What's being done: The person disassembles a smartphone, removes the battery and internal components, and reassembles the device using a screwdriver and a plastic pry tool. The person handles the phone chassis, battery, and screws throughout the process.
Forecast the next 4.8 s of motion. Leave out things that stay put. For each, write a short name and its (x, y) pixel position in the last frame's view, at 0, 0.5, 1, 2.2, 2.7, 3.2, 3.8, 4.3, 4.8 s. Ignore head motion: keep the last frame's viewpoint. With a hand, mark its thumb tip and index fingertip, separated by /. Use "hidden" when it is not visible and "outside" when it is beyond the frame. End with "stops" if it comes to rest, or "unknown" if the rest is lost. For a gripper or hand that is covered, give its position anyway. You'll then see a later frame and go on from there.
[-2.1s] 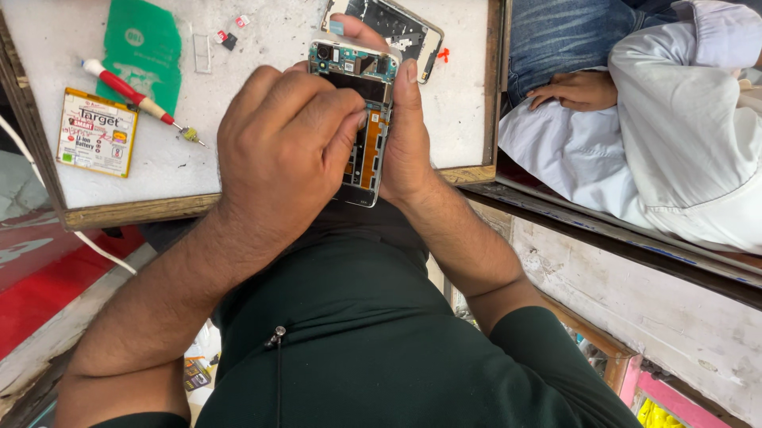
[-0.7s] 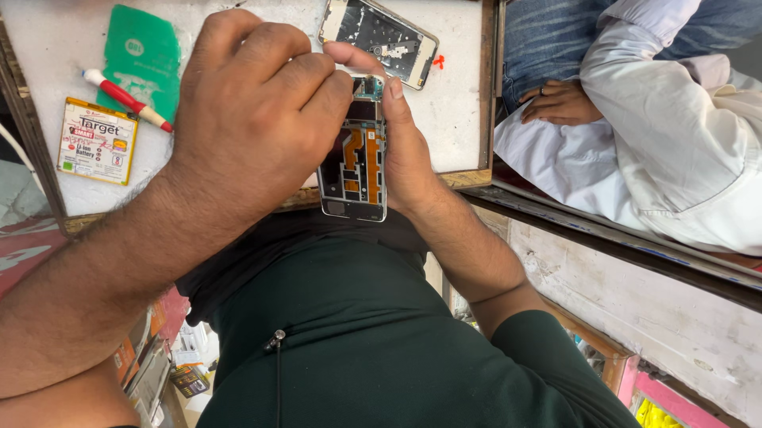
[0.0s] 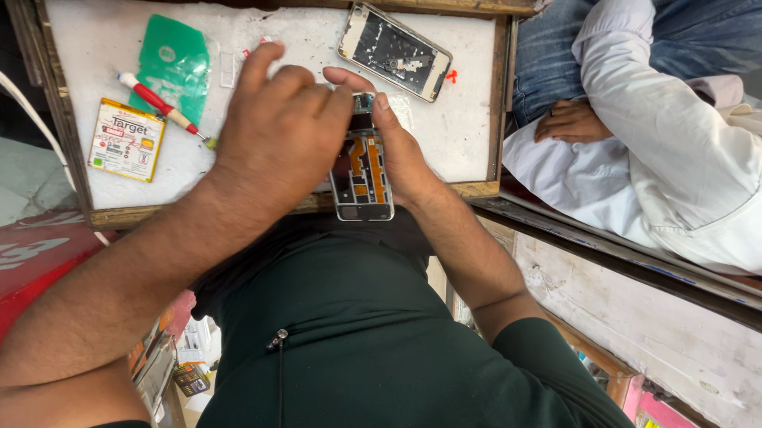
smartphone chassis with circuit board: (361, 157) (357, 133) (354, 132) (348, 141) (350, 140) (346, 144) (341, 145) (334, 148) (347, 140)
thin metal pry blade: hidden hidden (285, 77) (314, 97) hidden hidden hidden hidden (285, 47)
left hand: (326, 106)/(330, 95) (93, 35)/(81, 34) (276, 85)/(266, 89) (307, 95)/(316, 86) (325, 96)/(333, 82) (347, 81)/(355, 83) (345, 97)/(355, 80) (344, 83)/(355, 84) (267, 70)/(270, 62)
right hand: (385, 94)/(331, 72) (382, 89)/(342, 45) (387, 79)/(343, 59) (378, 94)/(330, 76) (404, 82)/(335, 63) (375, 81)/(325, 71) (325, 152)/(309, 74) (314, 154)/(290, 91) (382, 75)/(322, 45)

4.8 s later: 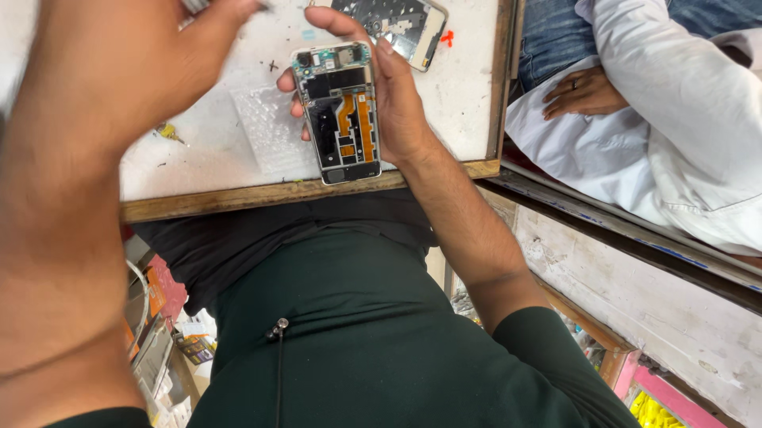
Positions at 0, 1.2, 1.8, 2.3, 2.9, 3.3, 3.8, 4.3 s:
smartphone chassis with circuit board: (338, 114) (396, 70) (392, 76) (359, 41) (374, 31) (381, 31) (376, 29) (371, 46)
phone display panel with orange flex cable: hidden hidden hidden (385, 90) (398, 67) (418, 50) (425, 39) (415, 54)
thin metal pry blade: (257, 5) (168, 45) stops
left hand: (240, 33)/(243, 23) (371, 164)/(338, 98) (366, 168)/(318, 85) (337, 127)/outside (362, 120)/(315, 3) (375, 131)/(322, 25) (355, 135)/(313, 37) (351, 145)/(310, 58)
right hand: (376, 37)/outside (504, 46)/outside (482, 38)/outside (406, 30)/(389, 12) (374, 52)/outside (357, 65)/outside (347, 64)/outside (344, 80)/outside

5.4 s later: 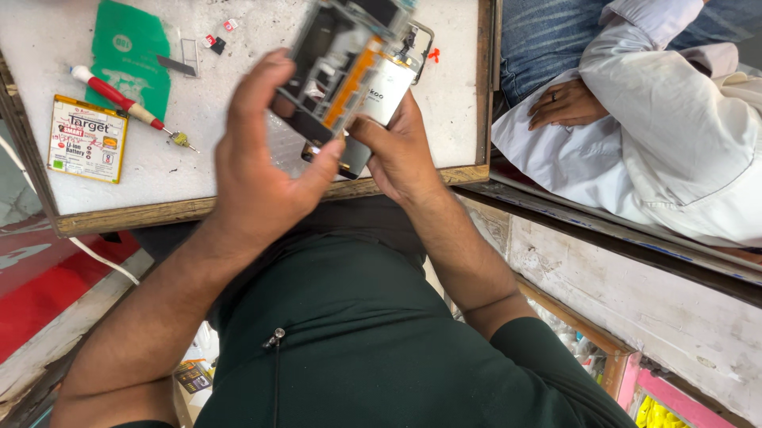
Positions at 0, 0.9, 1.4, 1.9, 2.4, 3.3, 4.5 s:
smartphone chassis with circuit board: (343, 57) (325, 123) (326, 123) (317, 126) stops
phone display panel with orange flex cable: (379, 101) (529, 95) (554, 102) (539, 88) (547, 84) (430, 131) (569, 73)
left hand: (330, 147)/(280, 75) (330, 170)/(333, 119) (331, 164)/(334, 120) (324, 166)/(325, 119) (321, 168)/(321, 120) (399, 215)/(383, 125) (301, 172)/(293, 111)
right hand: (352, 118)/(360, 73) (538, 90)/(535, 62) (577, 95)/(568, 68) (570, 79)/(554, 50) (583, 71)/(565, 49) (462, 115)/(426, 110) (598, 67)/(575, 48)

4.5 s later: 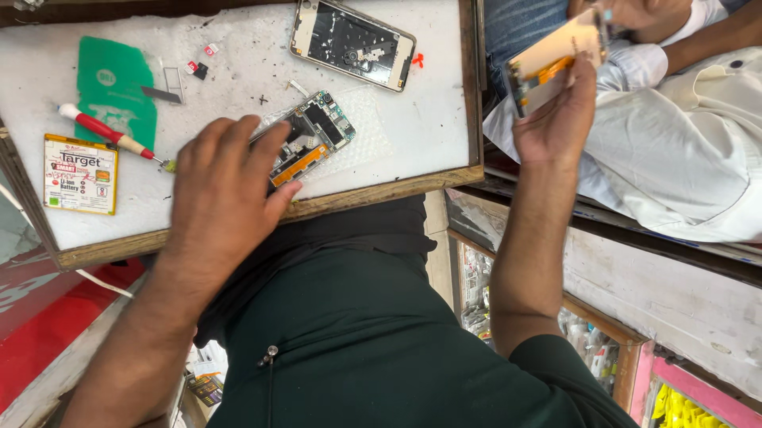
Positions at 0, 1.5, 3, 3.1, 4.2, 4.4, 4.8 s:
smartphone chassis with circuit board: (298, 143) (328, 129) (336, 137) (338, 140) (265, 87) (236, 62) (239, 74)
left hand: (291, 185)/(276, 126) (345, 166)/(331, 93) (245, 191)/(224, 160) (243, 190)/(227, 164) (230, 92)/(271, 52) (147, 49)/(254, 19) (146, 74)/(265, 41)
right hand: (586, 53)/(561, 35) (373, 124)/(353, 102) (395, 113)/(385, 92) (400, 118)/(393, 98) (399, 115)/(388, 98) (330, 154)/(317, 151) (324, 162)/(314, 160)

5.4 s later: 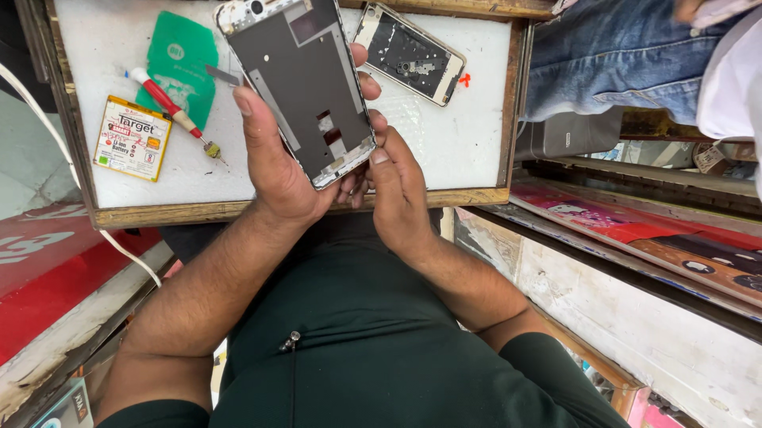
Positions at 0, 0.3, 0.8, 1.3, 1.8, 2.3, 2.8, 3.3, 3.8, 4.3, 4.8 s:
smartphone chassis with circuit board: (302, 88) (300, 91) (288, 86) (285, 85) (273, 79) (271, 81) (272, 81) (287, 82) (312, 85) (296, 85) (288, 94)
left hand: (231, 102)/(334, 60) (235, 118)/(326, 53) (228, 118)/(311, 46) (220, 116)/(298, 40) (206, 116)/(289, 37) (207, 127)/(289, 36) (207, 123)/(294, 44) (219, 87)/(305, 51) (260, 94)/(304, 42) (224, 76)/(315, 50) (212, 110)/(312, 63)
right hand: (379, 152)/(349, 135) (344, 183)/(360, 118) (336, 187)/(354, 122) (334, 178)/(349, 113) (344, 151)/(333, 125) (346, 146)/(328, 121) (355, 142)/(332, 140) (368, 135)/(358, 125) (354, 130)/(349, 135) (344, 149)/(335, 147) (349, 162)/(333, 150)

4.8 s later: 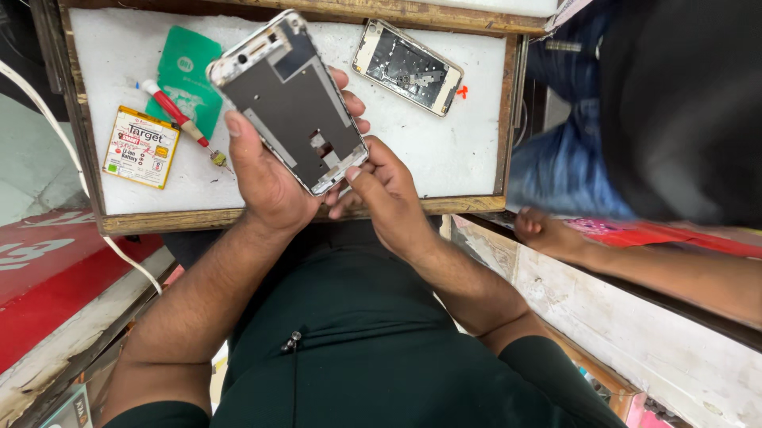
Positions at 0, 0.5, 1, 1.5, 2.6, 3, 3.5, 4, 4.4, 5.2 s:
smartphone chassis with circuit board: (290, 105) (277, 105) (266, 99) (256, 101) (284, 133) (294, 146) (298, 147) (297, 146) (289, 135) (272, 125)
left hand: (219, 120)/(315, 75) (210, 148)/(306, 76) (201, 151)/(292, 70) (188, 152)/(282, 68) (242, 211)/(301, 85) (260, 230)/(319, 97) (270, 226)/(295, 100) (268, 220)/(318, 96) (260, 214)/(280, 78) (250, 201)/(287, 72)
right hand: (350, 170)/(333, 159) (328, 183)/(320, 171) (335, 169)/(320, 170) (331, 173)/(317, 174) (323, 169)/(309, 166) (325, 170)/(309, 162) (322, 167)/(310, 158) (320, 176)/(309, 153) (317, 176)/(307, 152) (311, 193)/(307, 199)

